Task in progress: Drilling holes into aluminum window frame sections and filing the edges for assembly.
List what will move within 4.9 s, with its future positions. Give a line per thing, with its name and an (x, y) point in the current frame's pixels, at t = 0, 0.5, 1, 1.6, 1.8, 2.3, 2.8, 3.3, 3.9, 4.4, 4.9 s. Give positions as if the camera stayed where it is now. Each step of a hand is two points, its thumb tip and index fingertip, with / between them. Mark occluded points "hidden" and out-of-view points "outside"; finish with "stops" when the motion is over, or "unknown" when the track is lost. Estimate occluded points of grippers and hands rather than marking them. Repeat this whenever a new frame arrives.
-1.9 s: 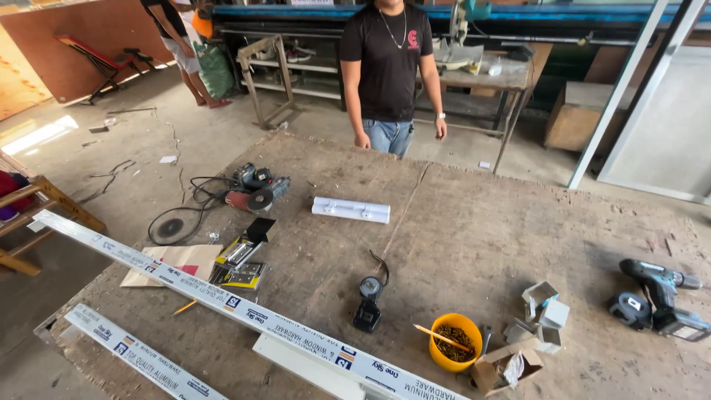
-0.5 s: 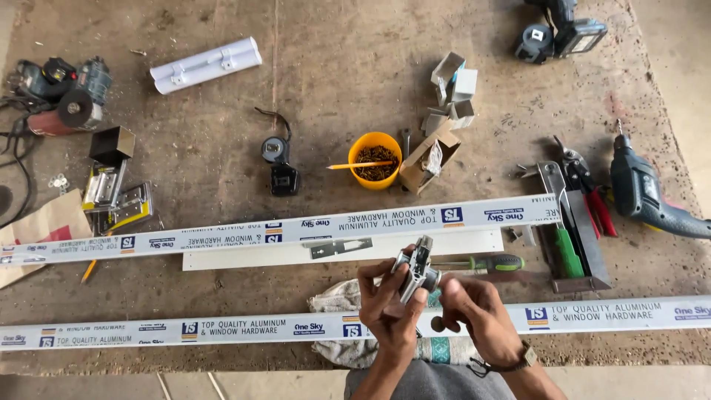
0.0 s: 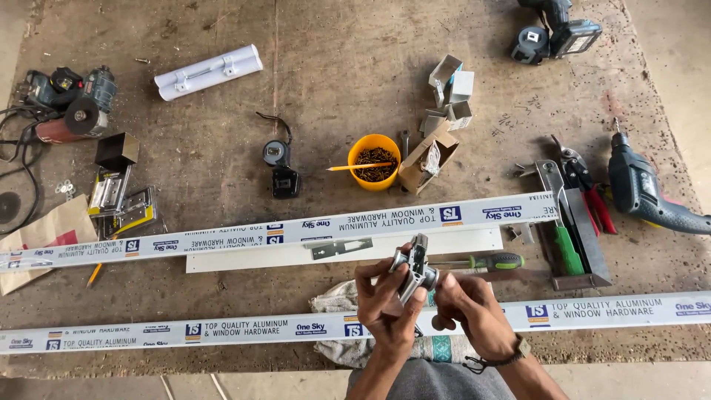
silver metal lock body: (413, 270) (412, 267) (417, 270) (418, 270) (417, 271) (417, 273) (418, 274) (416, 273) (381, 273) (352, 296) (343, 305)
round metal lock cylinder: (431, 278) (430, 276) (434, 279) (433, 281) (431, 281) (432, 281) (434, 283) (433, 281) (444, 323) stops
left hand: (420, 293)/(404, 274) (418, 290)/(402, 272) (424, 292)/(410, 273) (423, 291)/(407, 272) (422, 293)/(409, 274) (422, 294)/(408, 274) (421, 292)/(406, 270) (422, 293)/(407, 273) (380, 281)/(371, 264) (354, 302)/(342, 285) (345, 311)/(333, 291)
right hand: (437, 286)/(439, 297) (443, 278)/(438, 294) (443, 279)/(448, 306) (445, 278)/(439, 301) (442, 288)/(436, 296) (437, 291)/(444, 306) (429, 303)/(436, 280) (446, 286)/(441, 306) (447, 327)/(450, 313) (437, 335)/(441, 320) (435, 332)/(442, 318)

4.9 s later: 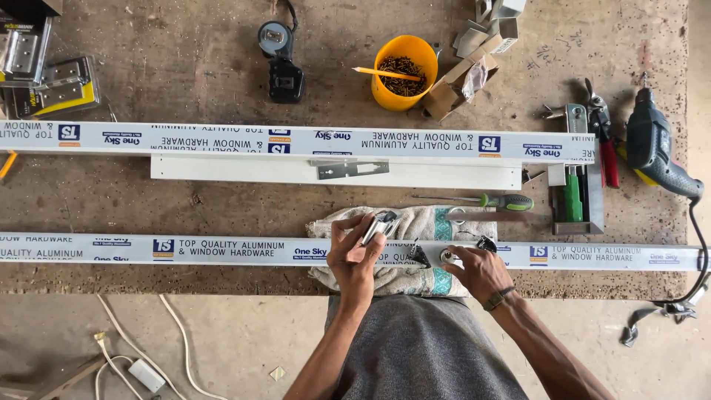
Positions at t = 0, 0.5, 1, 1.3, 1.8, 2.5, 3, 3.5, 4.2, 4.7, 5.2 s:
silver metal lock body: (379, 228) (375, 229) (386, 227) (418, 237) (466, 233) (527, 58) (511, 66) (472, 70) (467, 75) stops
left hand: (382, 235)/(368, 212) (379, 237)/(367, 214) (380, 232)/(374, 212) (412, 230)/(412, 211) (485, 238)/(468, 211) (530, 75)/(539, 49) (497, 84)/(524, 48) (458, 99)/(458, 93) (477, 174)/(477, 164) (461, 230)/(455, 225) (445, 243)/(445, 237)
right hand: (443, 265)/(450, 252) (443, 267)/(452, 252) (451, 269)/(458, 254) (433, 267)/(444, 251) (462, 258)/(481, 226) (650, 210)/(623, 212) (635, 167)/(616, 166) (570, 97)/(563, 94) (568, 55)/(559, 44) (608, 183)/(603, 180) (518, 217)/(517, 216)

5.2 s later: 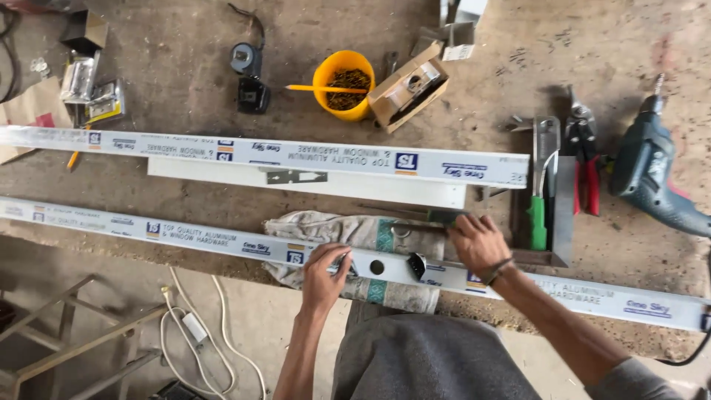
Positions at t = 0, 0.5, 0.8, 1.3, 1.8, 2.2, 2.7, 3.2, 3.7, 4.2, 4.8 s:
long rusty metal file: (447, 231) (397, 314) (384, 314) (378, 310) (372, 311) (370, 307) (401, 307) (404, 293) (390, 281) (397, 274) (391, 277)
long aluminum frame section with a round hole: (333, 260) (345, 261) (343, 266) (340, 275) (335, 280) (338, 278) (344, 271) (354, 262) (356, 252) stops
left hand: (348, 255)/(349, 249) (371, 292)/(377, 247) (376, 286)/(377, 250) (375, 283)/(375, 251) (373, 274)/(376, 247) (374, 278)/(376, 247) (376, 279)/(375, 249) (377, 285)/(373, 247) (363, 284)/(357, 259) (356, 284)/(350, 260) (361, 281)/(350, 265)
right hand: (454, 238)/(453, 237) (396, 324)/(391, 314) (381, 312)/(381, 316) (375, 287)/(373, 284) (372, 281)/(372, 298) (369, 279)/(368, 295) (384, 310)/(393, 295) (393, 303)/(389, 282) (371, 293)/(382, 288) (385, 295)/(388, 285) (375, 300)/(389, 298)

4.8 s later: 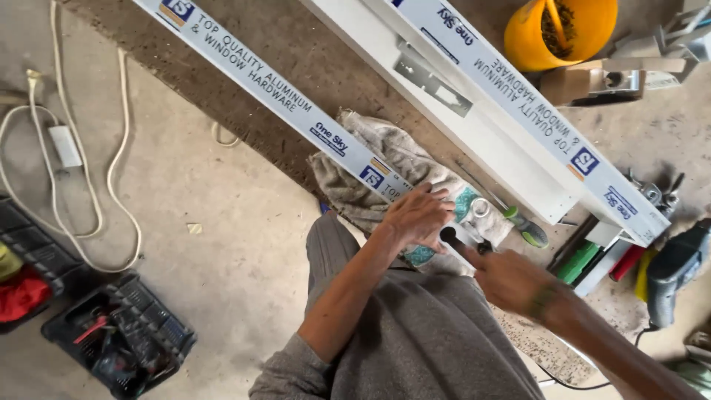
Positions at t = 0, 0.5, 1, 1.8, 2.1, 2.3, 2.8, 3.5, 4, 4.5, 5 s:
long rusty metal file: (475, 261) (473, 263) (466, 263) (483, 265) (474, 266) (472, 265) (469, 261) (471, 258) (473, 263) (478, 274) (482, 289)
right hand: (477, 284)/(474, 283) (469, 281)/(459, 274) (464, 280)/(458, 278) (481, 265)/(472, 261) (473, 276)/(463, 270) (474, 273)/(462, 266) (480, 283)/(461, 258) (485, 283)/(467, 258) (475, 277)/(465, 264) (473, 266)/(462, 255) (471, 270)/(463, 262)

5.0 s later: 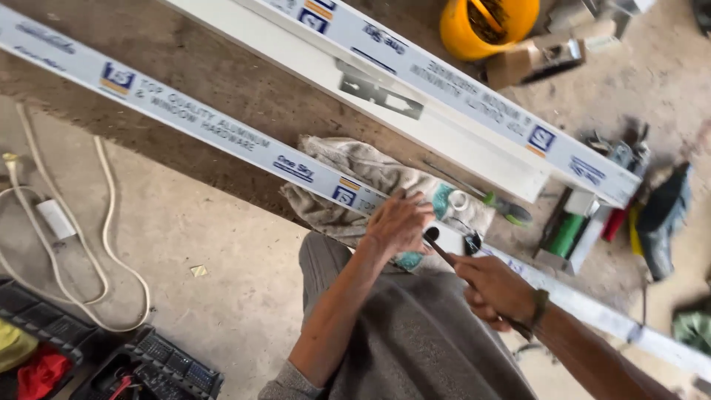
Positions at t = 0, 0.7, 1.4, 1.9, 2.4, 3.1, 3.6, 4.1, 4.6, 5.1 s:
long rusty metal file: (471, 280) (463, 274) (454, 252) (455, 251) (466, 250) (494, 305) (466, 292) (462, 272) (463, 266) (464, 272)
long aluminum frame section with a round hole: (388, 212) (387, 211) (386, 212) (386, 211) (391, 207) (388, 211) (387, 210) (393, 210) (399, 210) (412, 204)
left hand: (438, 247)/(424, 222) (436, 249)/(421, 224) (434, 249)/(424, 222) (435, 248)/(425, 223) (435, 249)/(426, 221) (437, 255)/(432, 212) (432, 252)/(430, 209) (428, 255)/(436, 209) (428, 239)/(445, 209) (455, 242)/(451, 206)
right hand: (456, 264)/(449, 256) (456, 266)/(445, 258) (458, 267)/(449, 259) (464, 267)/(450, 258) (470, 269)/(452, 253) (501, 307)/(475, 301) (468, 271)/(452, 266) (462, 250)/(457, 251) (464, 242)/(457, 242) (462, 249)/(459, 248)

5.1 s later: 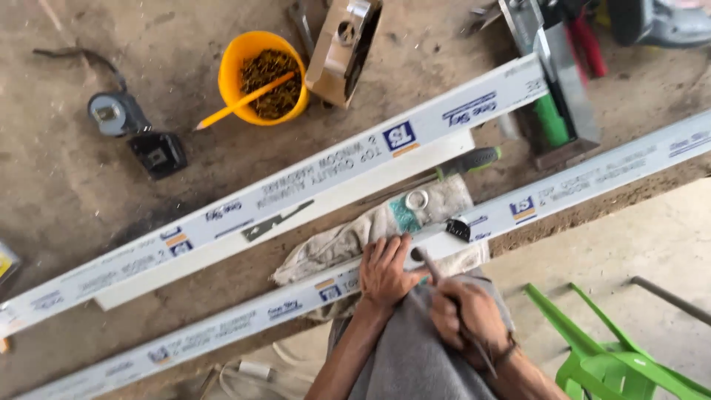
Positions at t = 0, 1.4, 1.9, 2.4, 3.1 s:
long rusty metal file: (451, 303) (450, 301) (466, 315) (465, 310) (467, 319)
right hand: (435, 281)/(430, 285) (439, 273)/(445, 286) (453, 282)/(450, 282) (457, 278)/(452, 274) (470, 322)/(449, 292)

